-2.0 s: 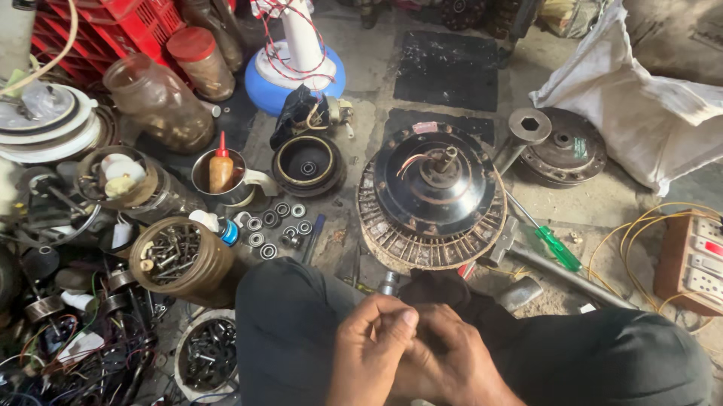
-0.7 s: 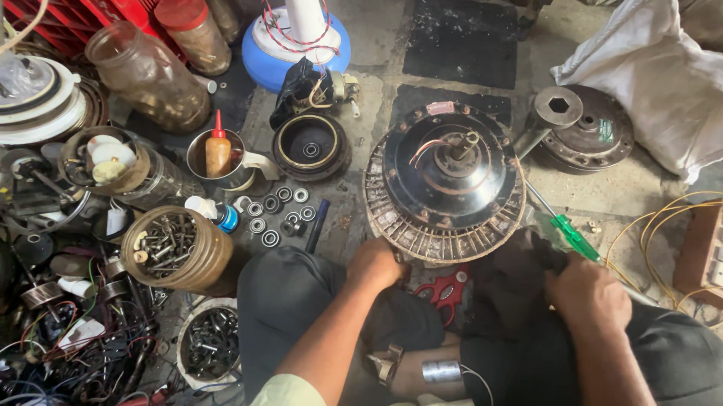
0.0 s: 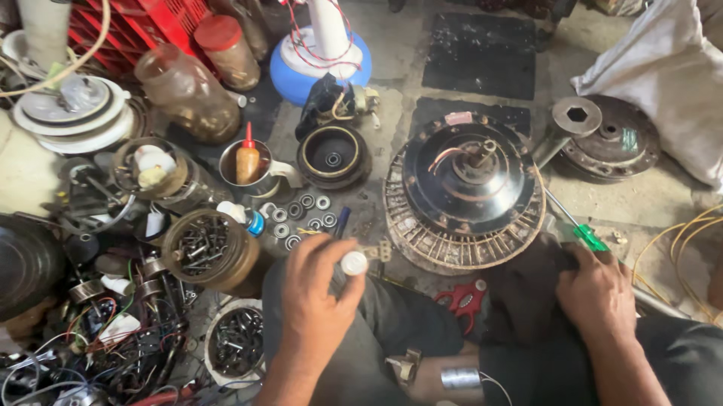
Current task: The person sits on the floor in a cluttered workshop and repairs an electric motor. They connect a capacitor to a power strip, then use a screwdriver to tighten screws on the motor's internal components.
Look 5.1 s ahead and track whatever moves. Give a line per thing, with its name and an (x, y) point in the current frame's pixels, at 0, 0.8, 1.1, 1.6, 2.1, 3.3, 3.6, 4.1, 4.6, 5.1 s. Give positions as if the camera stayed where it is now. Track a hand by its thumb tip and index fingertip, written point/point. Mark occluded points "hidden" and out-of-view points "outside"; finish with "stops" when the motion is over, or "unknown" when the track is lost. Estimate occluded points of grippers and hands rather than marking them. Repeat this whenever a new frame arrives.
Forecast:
silver capacitor with yellow wires and terminal block: (361, 261) (342, 240) (341, 241) (379, 249) (469, 263) (465, 267) (471, 277) (460, 268) (448, 259) (436, 250)
dark brown cloth rag: (525, 288) (520, 287) (521, 289) (511, 291) (489, 320) (492, 302) (530, 259) (489, 238) (502, 269) (521, 313)
left hand: (360, 269)/(347, 240) (348, 254)/(329, 226) (347, 254)/(329, 226) (382, 272)/(371, 263) (469, 296)/(484, 286) (468, 288)/(460, 255) (478, 287)/(470, 257) (489, 276)/(487, 249) (484, 273)/(480, 243) (432, 256)/(434, 230)
right hand: (569, 272)/(571, 243) (556, 267)/(564, 247) (555, 269)/(565, 248) (532, 283)/(553, 258) (487, 268)/(468, 260) (491, 283)/(489, 257) (490, 266)/(491, 242) (464, 242)/(471, 220) (456, 234)/(467, 209) (556, 257)/(569, 222)

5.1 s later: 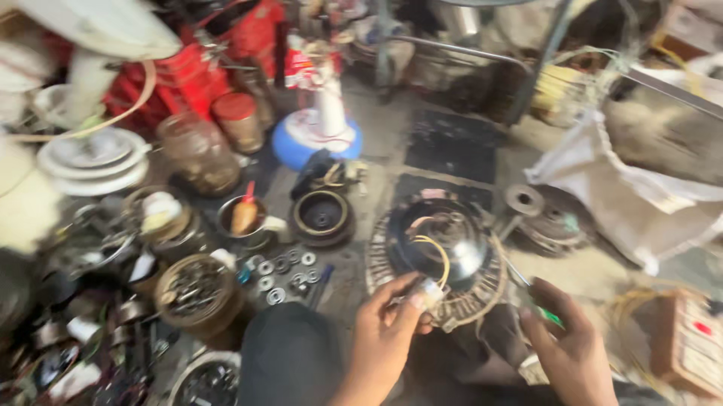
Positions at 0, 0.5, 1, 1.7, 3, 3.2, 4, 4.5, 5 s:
silver capacitor with yellow wires and terminal block: (426, 295) (495, 330) (606, 350) outside hidden hidden hidden hidden hidden
left hand: (421, 302)/(423, 281) (491, 336)/(492, 314) outside outside outside outside outside outside/(719, 342) outside/(720, 342)
right hand: (525, 315)/(536, 286) (538, 309)/(523, 307) outside outside (716, 375)/(706, 376) (715, 376)/(703, 377) outside/(717, 370) outside/(716, 365) outside/(717, 373)

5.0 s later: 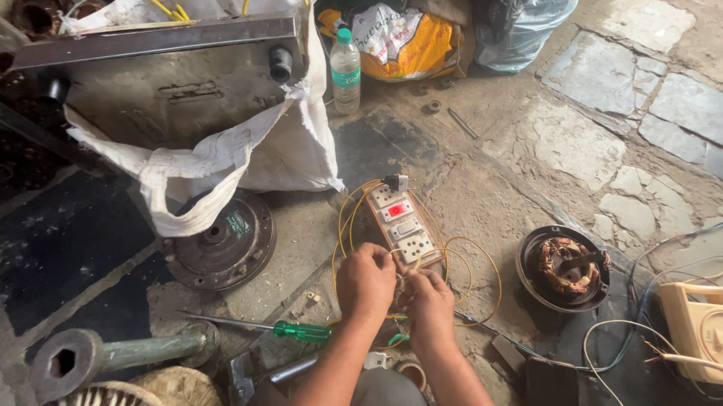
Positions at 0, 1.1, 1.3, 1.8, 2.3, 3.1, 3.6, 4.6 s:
silver capacitor with yellow wires and terminal block: hidden hidden hidden hidden (325, 338) outside outside outside
left hand: (389, 256)/(385, 258) (398, 255)/(392, 258) (396, 257)/(390, 260) (388, 255)/(385, 259) (309, 387)/(296, 339) outside outside outside
right hand: (410, 275)/(406, 277) (409, 269)/(405, 275) (406, 271)/(403, 277) (408, 273)/(404, 276) (378, 309)/(364, 310) outside outside outside

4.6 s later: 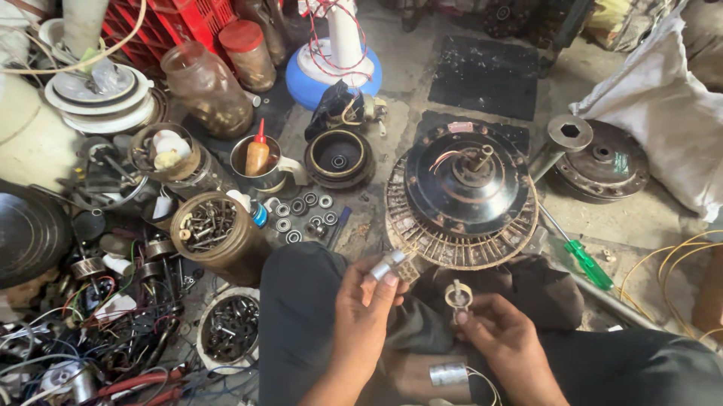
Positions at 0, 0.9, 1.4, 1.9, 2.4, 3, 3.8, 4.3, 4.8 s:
silver capacitor with yellow wires and terminal block: (392, 266) (420, 330) hidden hidden hidden hidden hidden hidden hidden
metal ring clamp with white connector: (458, 298) (483, 223) (489, 185) (494, 180) (485, 169) (489, 176) (500, 169) (495, 165) (494, 159)
left hand: (392, 276)/(389, 260) (410, 335)/(414, 284) (495, 159)/(480, 147) (489, 162)/(488, 148) (481, 138)/(486, 131) (475, 192)/(464, 176) (500, 156)/(500, 147) (497, 156)/(495, 148) (497, 165)/(496, 128)
right hand: (461, 318)/(462, 310) (491, 238)/(494, 221) (497, 200)/(505, 174) (499, 191)/(508, 159) (489, 183)/(501, 165) (487, 193)/(502, 175) (492, 188)/(507, 169) (488, 184)/(505, 166) (488, 182)/(506, 163)

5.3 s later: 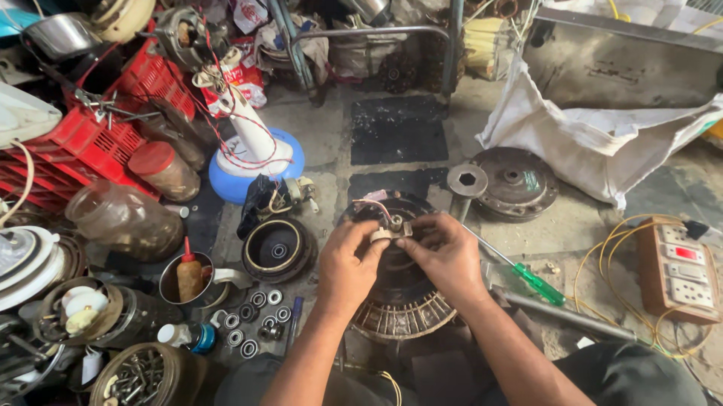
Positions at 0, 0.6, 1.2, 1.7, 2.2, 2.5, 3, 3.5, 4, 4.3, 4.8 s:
small yellow screwdriver: (356, 368) (356, 368) (356, 368) (394, 338) (446, 298) (428, 277) (431, 277) (423, 265) (410, 258) (417, 262) (415, 261)
right hand: (402, 245)/(414, 228) (403, 243)/(416, 234) (395, 369)/(388, 357) (372, 369)/(367, 353) (458, 325)/(459, 311) (430, 284)/(432, 263) (427, 279)/(428, 258) (423, 264)/(426, 258) (418, 277)/(417, 256) (422, 269)/(424, 255) (421, 262)/(424, 262)

